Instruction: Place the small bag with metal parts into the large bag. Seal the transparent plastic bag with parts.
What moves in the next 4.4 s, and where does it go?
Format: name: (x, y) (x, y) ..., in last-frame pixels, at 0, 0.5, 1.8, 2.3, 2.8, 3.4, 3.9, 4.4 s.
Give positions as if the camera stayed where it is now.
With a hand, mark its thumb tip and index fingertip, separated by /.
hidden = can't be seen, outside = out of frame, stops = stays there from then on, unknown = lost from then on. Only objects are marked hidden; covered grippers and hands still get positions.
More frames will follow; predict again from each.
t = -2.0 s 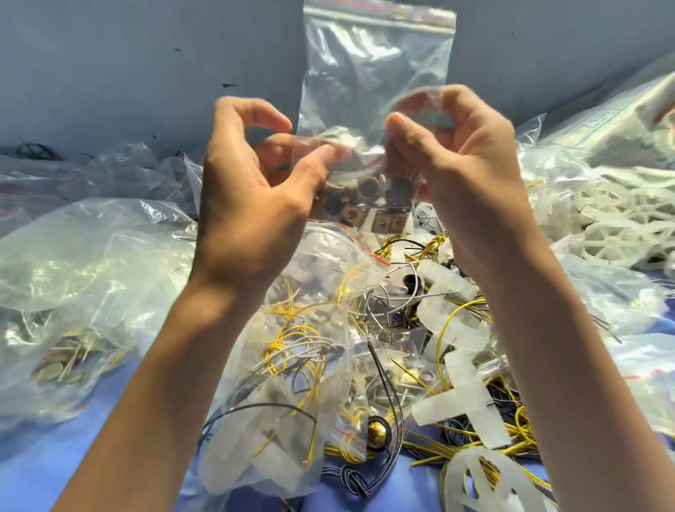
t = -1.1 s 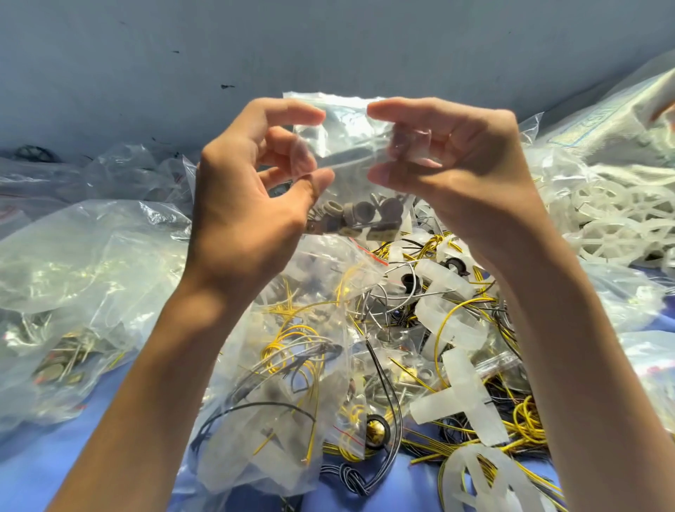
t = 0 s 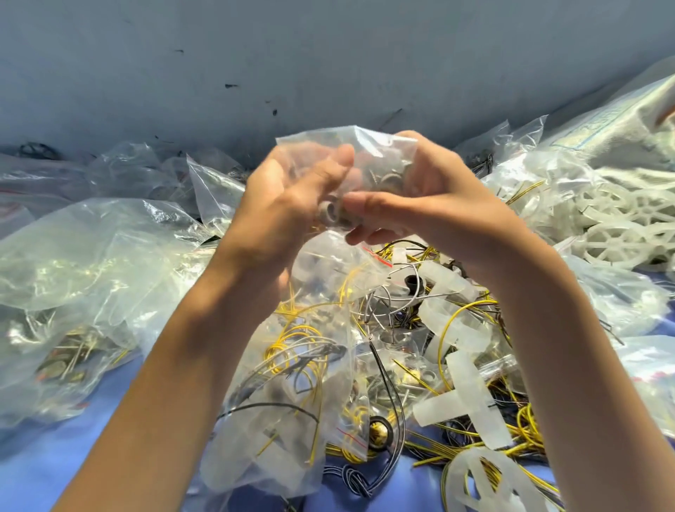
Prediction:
small clear bag of metal parts: (353, 177) (357, 190) (371, 186) (359, 175) (350, 175) (378, 167) (378, 224) (353, 359)
large zip bag with wires and wheels: (289, 369) (289, 369) (289, 369) (289, 369) (289, 369) (289, 369) (294, 375) (318, 392)
left hand: (361, 153)/(339, 156) (354, 194)/(343, 180) (387, 185)/(370, 167) (350, 189)/(345, 164) (339, 188)/(337, 167) (329, 261)/(324, 260) (353, 273)/(353, 270) (416, 293)/(434, 286)
right hand: (342, 204)/(355, 167) (358, 191)/(373, 177) (386, 172)/(366, 155) (363, 182)/(361, 159) (357, 185)/(346, 164) (397, 160)/(394, 153) (393, 222)/(383, 215) (351, 319)/(348, 315)

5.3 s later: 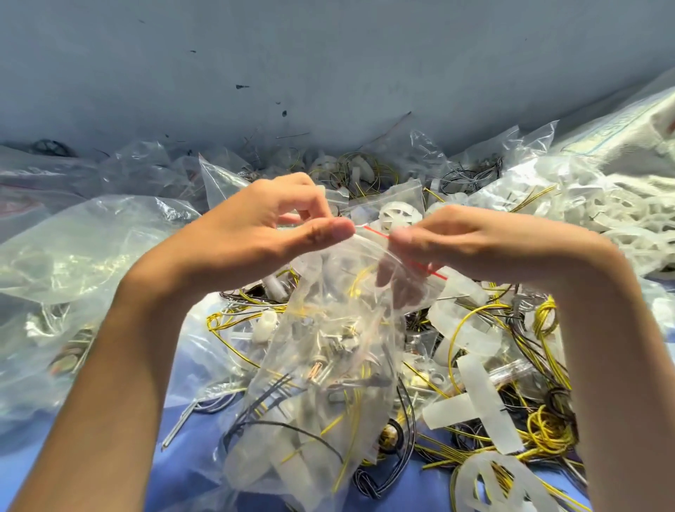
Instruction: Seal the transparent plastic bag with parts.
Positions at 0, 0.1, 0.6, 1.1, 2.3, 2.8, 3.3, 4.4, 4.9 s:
small clear bag of metal parts: (343, 354) (341, 351) (333, 345) (352, 288) (347, 299) (395, 379) (370, 354) stops
large zip bag with wires and wheels: (322, 369) (323, 369) (318, 356) (342, 288) (333, 299) (357, 347) (345, 359) (351, 358) (351, 362)
left hand: (358, 232)/(329, 247) (343, 222)/(320, 242) (307, 235)/(277, 278) (295, 150)/(289, 170) (260, 167)/(261, 174) (216, 170)/(224, 179) (267, 233)/(266, 237) (293, 225)/(290, 235) (305, 235)/(308, 239)
right hand: (378, 232)/(380, 295) (391, 292)/(401, 297) (384, 234)/(393, 257) (430, 157)/(429, 177) (412, 186)/(419, 189) (489, 141)/(490, 167) (431, 237)/(424, 239) (414, 236)/(412, 250) (420, 260)/(408, 265)

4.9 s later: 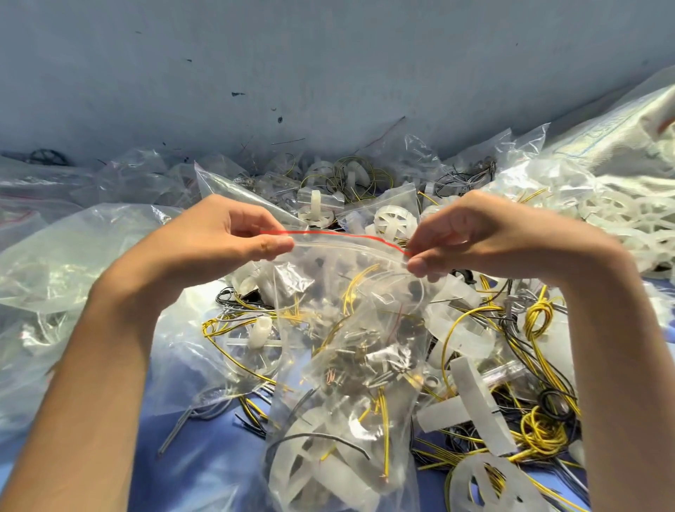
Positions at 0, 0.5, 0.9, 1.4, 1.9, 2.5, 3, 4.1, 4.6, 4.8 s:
left hand: (297, 242)/(300, 246) (290, 237)/(289, 240) (298, 242)/(293, 248) (296, 246)/(295, 251) (301, 242)/(306, 244) (316, 253)/(313, 249) (333, 256)/(332, 251) (338, 250)/(348, 250) (331, 246)/(349, 243) (327, 252)/(328, 246)
right hand: (409, 266)/(399, 270) (403, 253)/(407, 263) (395, 254)/(401, 263) (392, 254)/(396, 264) (385, 253)/(389, 258) (377, 251)/(379, 259) (363, 254)/(366, 261) (354, 248)/(358, 260) (353, 242)/(350, 255) (344, 250)/(356, 259)

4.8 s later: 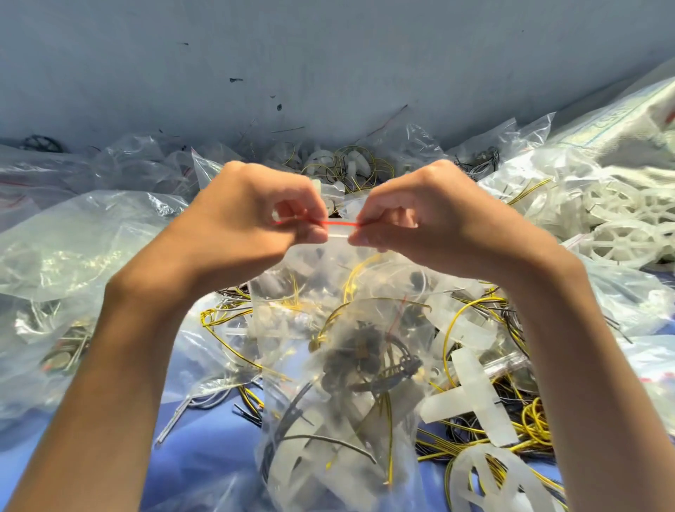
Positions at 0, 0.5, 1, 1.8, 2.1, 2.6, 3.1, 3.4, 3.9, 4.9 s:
small clear bag of metal parts: (364, 357) (360, 352) (367, 358) (359, 350) (342, 344) (313, 239) (310, 271) (335, 219) hidden hidden
large zip bag with wires and wheels: (343, 364) (327, 362) (332, 369) (351, 356) (321, 349) (311, 220) (280, 258) hidden (514, 148) (495, 175)
left hand: (327, 239)/(330, 232) (326, 248)/(331, 249) (329, 244)/(332, 247) (351, 270)/(343, 274) (329, 242)/(320, 270) (260, 123)/(271, 166) (291, 135)/(288, 175) (227, 90)/(239, 95) (282, 120)/(292, 133) (283, 209)/(272, 226)
right hand: (345, 238)/(357, 246) (351, 240)/(368, 254) (342, 242)/(357, 262) (360, 206)/(396, 237) (359, 211)/(365, 236) (327, 292)/(322, 249) (323, 237)/(377, 265) (368, 186)/(385, 223) (508, 155)/(500, 153) (422, 192)/(445, 182)

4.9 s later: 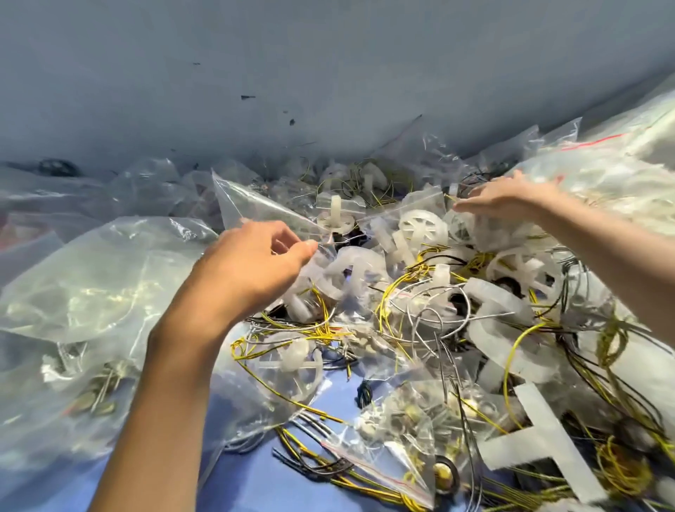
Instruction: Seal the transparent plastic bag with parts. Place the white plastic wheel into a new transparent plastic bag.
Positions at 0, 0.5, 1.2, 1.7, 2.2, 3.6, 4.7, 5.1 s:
large zip bag with wires and wheels: (554, 195) (596, 195) stops
clear zip bag with red strip: (100, 277) (100, 277) (96, 288) (133, 266) (460, 340) hidden (440, 211) hidden
left hand: (318, 236)/(305, 253) (237, 266)/(193, 269) (222, 282)/(177, 286) (235, 241)/(196, 249) (363, 236)/(374, 223) (307, 215)/(319, 221) (285, 208)/(307, 160) (333, 225)/(367, 212)
right hand: (449, 206)/(471, 194) (440, 198)/(464, 200) (342, 357)/(314, 305) (337, 312)/(317, 273) (373, 221)/(387, 138) (497, 87)/(449, 109) (444, 245)/(409, 208) (477, 210)/(507, 169)

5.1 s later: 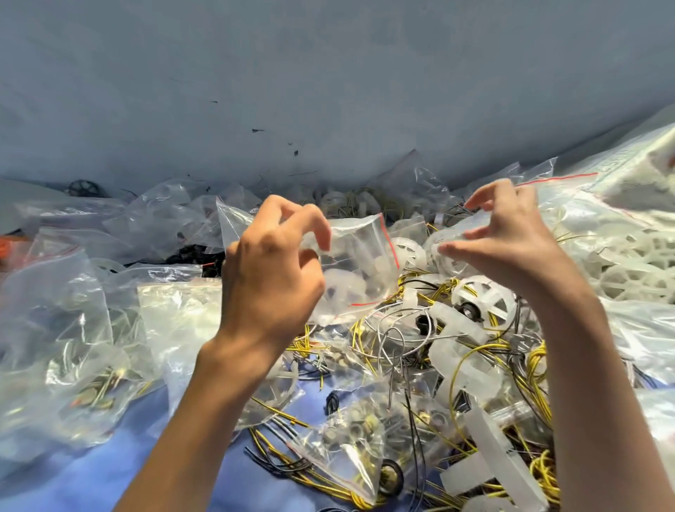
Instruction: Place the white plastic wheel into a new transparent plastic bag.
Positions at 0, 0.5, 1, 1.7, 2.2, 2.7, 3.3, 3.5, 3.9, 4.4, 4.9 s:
clear zip bag with red strip: (343, 269) (354, 279) (360, 283) (354, 288) (356, 295) (355, 276) (344, 266) (345, 270) (349, 281) (354, 281) (362, 296)
white plastic spoked wheel: (459, 323) (454, 311) (405, 207) (364, 283) (351, 289) (328, 293) (319, 270) (323, 273) hidden hidden hidden
white plastic spoked wheel: (466, 369) (466, 369) (466, 369) (466, 369) (466, 369) (466, 369) (466, 369) (466, 370) (462, 342) (451, 268) (403, 264)
left hand: (300, 251)/(326, 242) (337, 277)/(355, 245) (356, 288)/(364, 248) (356, 272)/(371, 230) (362, 283)/(377, 236) (344, 267)/(349, 215) (332, 269)/(336, 216) (339, 275)/(342, 222) (356, 285)/(361, 232) (358, 284)/(363, 233) (362, 292)/(380, 242)
right hand: (433, 241)/(457, 207) (438, 305)/(448, 306) (437, 172)/(431, 175) (372, 254)/(381, 262) (359, 279)/(346, 273) (404, 279)/(412, 271) (438, 390)/(422, 343) (437, 389)/(419, 334) (431, 360)/(421, 317) (422, 274)/(425, 227) (375, 264)/(377, 217)

